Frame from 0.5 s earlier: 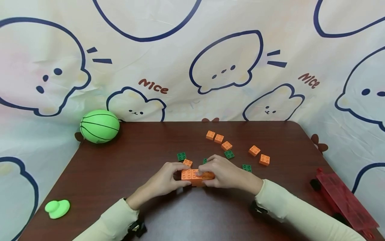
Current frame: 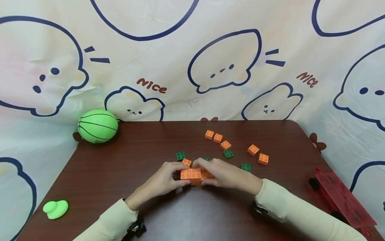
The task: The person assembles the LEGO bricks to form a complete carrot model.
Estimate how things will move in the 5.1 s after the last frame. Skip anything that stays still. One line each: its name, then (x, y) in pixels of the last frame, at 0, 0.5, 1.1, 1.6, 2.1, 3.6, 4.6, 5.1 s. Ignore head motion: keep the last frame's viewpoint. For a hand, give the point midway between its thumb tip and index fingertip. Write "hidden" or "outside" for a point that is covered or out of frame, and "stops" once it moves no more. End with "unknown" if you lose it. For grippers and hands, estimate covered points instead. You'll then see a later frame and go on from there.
orange square brick: (263, 159) (263, 159) (262, 159) (220, 162) (203, 173) stops
right hand: (193, 177) (194, 173) (260, 163) (218, 166) (202, 177) (204, 180) stops

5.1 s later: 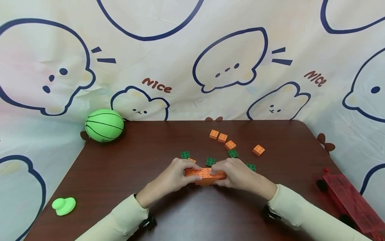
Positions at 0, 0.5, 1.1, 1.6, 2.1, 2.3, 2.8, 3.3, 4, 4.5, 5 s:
orange square brick: (192, 161) (189, 164) (187, 167) (192, 166) (194, 169) stops
left hand: (198, 175) (195, 166) (186, 169) (194, 167) (195, 172) (196, 172) (197, 172) (197, 172) stops

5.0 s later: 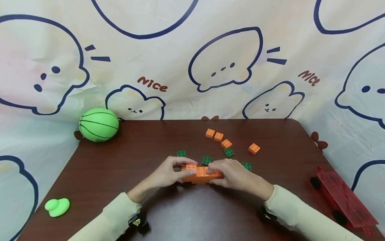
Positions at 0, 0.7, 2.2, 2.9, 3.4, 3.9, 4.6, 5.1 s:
orange square brick: (254, 149) (255, 146) (200, 167) stops
right hand: (205, 180) (247, 145) (198, 175) (200, 176) (200, 176) (200, 177) (213, 145) (216, 144)

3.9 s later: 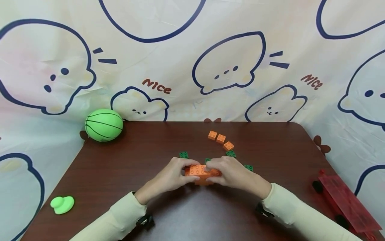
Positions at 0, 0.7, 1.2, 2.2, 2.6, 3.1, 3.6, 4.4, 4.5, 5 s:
orange square brick: (229, 146) (228, 144) (224, 144) (215, 168) stops
left hand: (197, 173) (197, 172) (201, 170) (201, 170) (201, 171) (201, 170) (200, 170) (204, 144) (205, 140) (210, 140)
right hand: (203, 178) (216, 147) (218, 145) (213, 177) stops

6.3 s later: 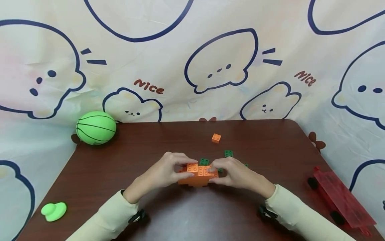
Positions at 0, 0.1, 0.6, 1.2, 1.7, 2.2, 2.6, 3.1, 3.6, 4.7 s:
orange square brick: (216, 138) (216, 138) (216, 138) (216, 138) (216, 138) (215, 138) (213, 140) (206, 164) (203, 166) (202, 167)
right hand: (207, 180) (206, 179) (207, 179) (206, 180) (206, 179) (211, 138) (209, 142) (204, 170) (200, 174) (204, 177)

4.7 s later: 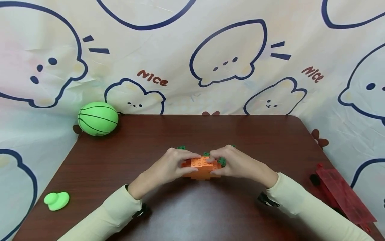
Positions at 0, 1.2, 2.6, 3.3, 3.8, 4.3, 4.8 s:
green square LEGO plate: (221, 161) (221, 161) (221, 161) (215, 163) stops
green square LEGO plate: (182, 148) (182, 148) (182, 148) hidden hidden hidden (175, 158)
left hand: (197, 164) (191, 149) (185, 152) (200, 165) (200, 165) (200, 165) (174, 156)
right hand: (208, 172) (206, 172) (218, 166) (210, 165) (209, 165) (207, 169) (205, 169)

